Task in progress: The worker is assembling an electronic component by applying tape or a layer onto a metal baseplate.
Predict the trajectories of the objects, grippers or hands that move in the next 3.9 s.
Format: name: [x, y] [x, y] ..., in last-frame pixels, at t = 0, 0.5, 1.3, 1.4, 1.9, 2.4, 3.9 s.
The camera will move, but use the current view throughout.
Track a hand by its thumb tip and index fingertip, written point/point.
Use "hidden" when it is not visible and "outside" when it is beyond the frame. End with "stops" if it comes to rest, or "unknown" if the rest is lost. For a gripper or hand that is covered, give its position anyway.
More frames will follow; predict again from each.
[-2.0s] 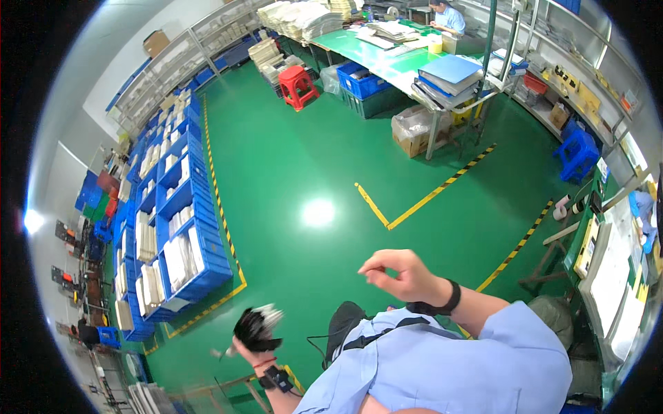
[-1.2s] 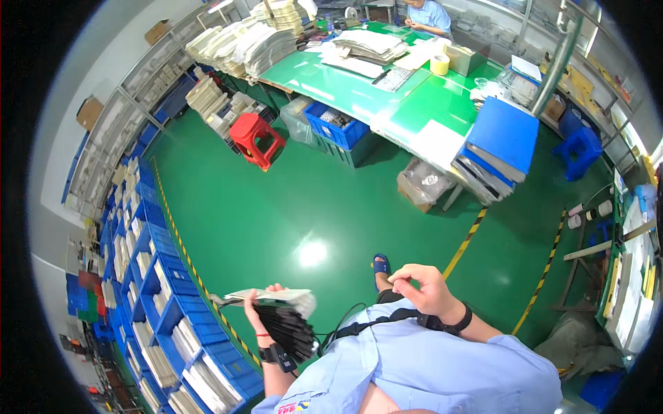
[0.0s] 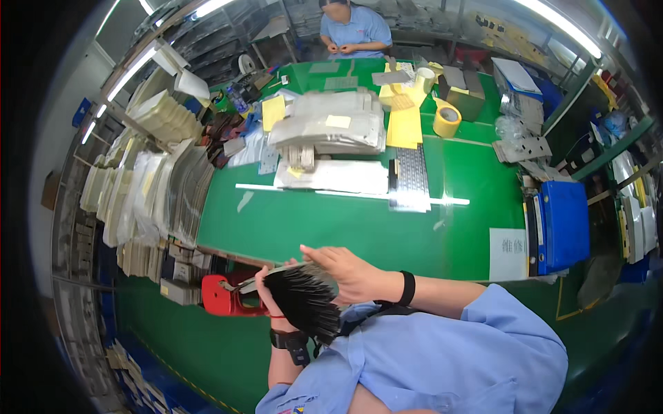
bundle of translucent keyboard membranes with black tails: [302, 295] [289, 184] [298, 106] [305, 103] [311, 78] [310, 89] [314, 104]
left hand: [261, 271]/[283, 267] [263, 169]/[282, 167] [274, 117]/[280, 114] [282, 115]/[286, 111] [288, 89]/[310, 93] [303, 88]/[309, 87] [303, 108]/[310, 113]
right hand: [328, 300]/[304, 252] [297, 186]/[299, 165] [317, 98]/[323, 95] [324, 95]/[331, 92] [329, 75]/[321, 68] [326, 84]/[318, 77] [347, 113]/[344, 107]

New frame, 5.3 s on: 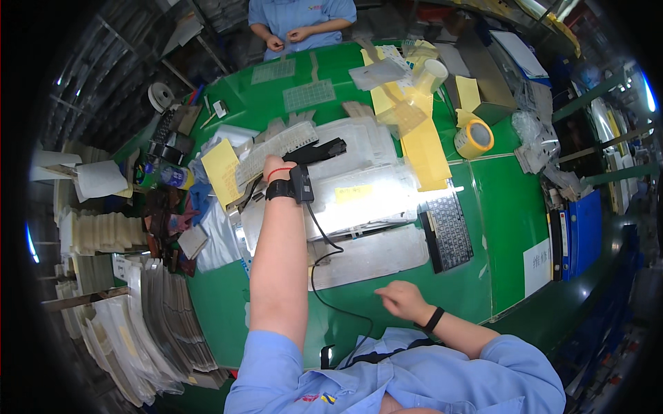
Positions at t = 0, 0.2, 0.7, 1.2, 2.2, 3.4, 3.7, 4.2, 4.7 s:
bundle of translucent keyboard membranes with black tails: [284, 148] [277, 148] [282, 148] [288, 150] [266, 156] [285, 155] stops
left hand: [271, 156]/[278, 160] [274, 156]/[276, 158] [265, 154]/[276, 151] [268, 156]/[279, 155] [246, 160]/[250, 158] [295, 223]/[302, 216] [289, 320]/[275, 316] [312, 327]/[274, 325] [310, 327]/[273, 325]
right hand: [384, 300]/[378, 295] [416, 282]/[414, 274] [456, 269]/[469, 261] [454, 268]/[468, 260] [445, 264]/[458, 255] [453, 267]/[468, 260] [453, 264]/[466, 256] stops

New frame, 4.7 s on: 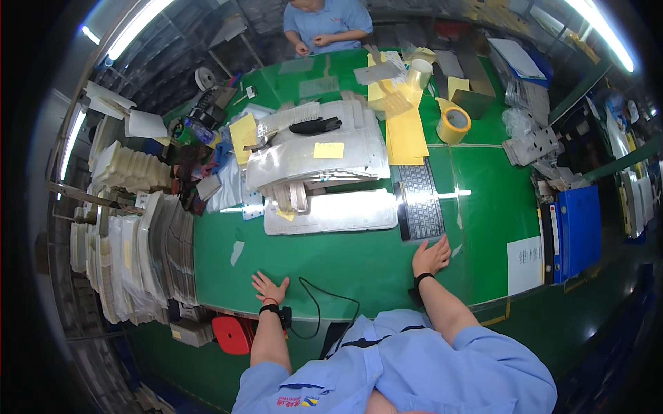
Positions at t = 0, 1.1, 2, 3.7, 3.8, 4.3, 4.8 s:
left hand: [289, 281]/[257, 272] [298, 279]/[267, 271] [322, 292]/[299, 278] [477, 301]/[476, 299] [441, 303]/[441, 301] [418, 295]/[416, 294] [362, 286]/[362, 281]
right hand: [426, 242]/[446, 237] [364, 294]/[381, 284] [429, 397]/[434, 393] [517, 359]/[517, 359] [533, 336]/[531, 335] [517, 314]/[516, 309] [504, 306]/[500, 301]

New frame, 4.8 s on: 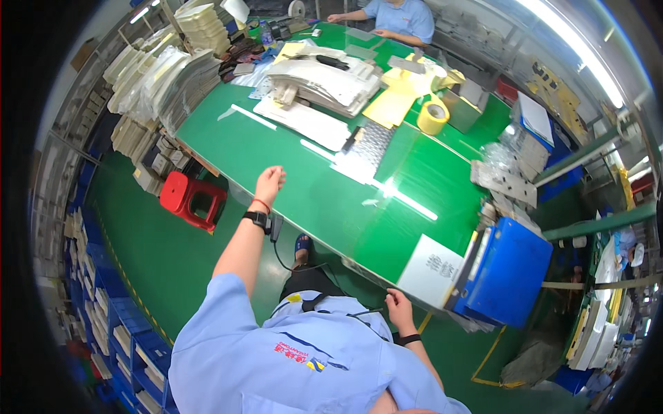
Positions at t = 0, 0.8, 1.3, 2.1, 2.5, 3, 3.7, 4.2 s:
left hand: [279, 169]/[282, 169] [304, 62]/[300, 60] [303, 54]/[301, 55] [301, 65]/[301, 61] [296, 54]/[300, 55] [311, 58]/[316, 39] [310, 62]/[324, 47] [311, 60]/[321, 47]
right hand: [388, 297]/[388, 291] [361, 175]/[377, 176] [360, 175]/[376, 177] [358, 175]/[374, 177] stops

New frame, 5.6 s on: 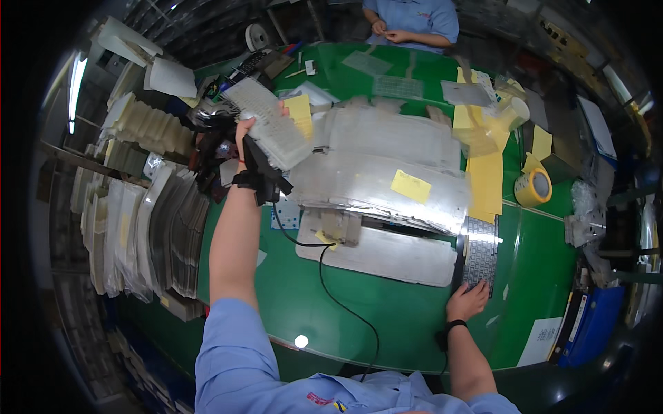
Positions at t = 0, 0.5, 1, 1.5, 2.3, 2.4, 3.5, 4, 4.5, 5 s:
bundle of translucent keyboard membranes with black tails: [266, 128] [315, 115] [322, 116] [326, 121] [332, 140] [331, 138] [414, 136] [397, 133] [397, 133] hidden
left hand: [251, 120]/[280, 104] [301, 106]/[314, 105] [316, 104]/[325, 109] [329, 112]/[339, 113] [346, 137]/[360, 137] [339, 136]/[351, 137] [366, 145]/[382, 111] [372, 110]/[371, 79] outside [542, 409]/[541, 404]
right hand: [466, 285]/[484, 281] [465, 284]/[483, 280] [464, 283]/[483, 279] [463, 284]/[482, 279] [369, 138]/[358, 125] [387, 140]/[379, 123] [459, 312]/[477, 306] [459, 315]/[475, 307] [496, 409]/[498, 404] outside

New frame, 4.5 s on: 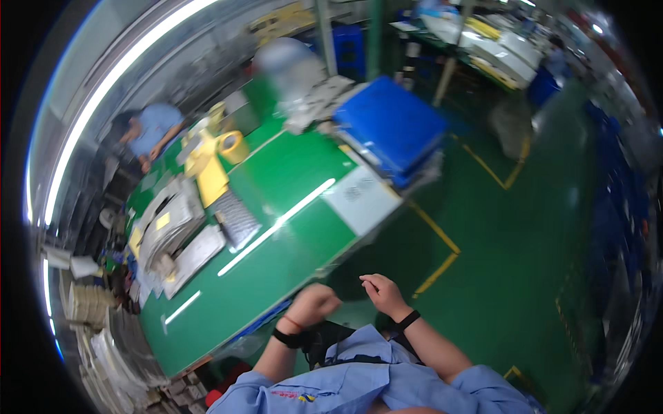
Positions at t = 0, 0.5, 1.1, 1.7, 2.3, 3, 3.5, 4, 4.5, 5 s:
left hand: [327, 304]/[325, 305] [477, 228]/[471, 226] [558, 219]/[556, 218] [544, 167]/[542, 167] [574, 143]/[572, 143] [606, 125]/[607, 126] [608, 109]/[608, 110] [591, 98]/[590, 99] [574, 91]/[573, 92] [578, 75]/[577, 76]
right hand: [368, 284]/[364, 279] [536, 313]/[534, 312] [568, 271]/[563, 274] [604, 199]/[603, 201] [614, 154]/[612, 154] [617, 121]/[617, 121] [606, 99]/[606, 98] [604, 102]/[604, 101] [595, 90]/[594, 90] [596, 87]/[596, 87]

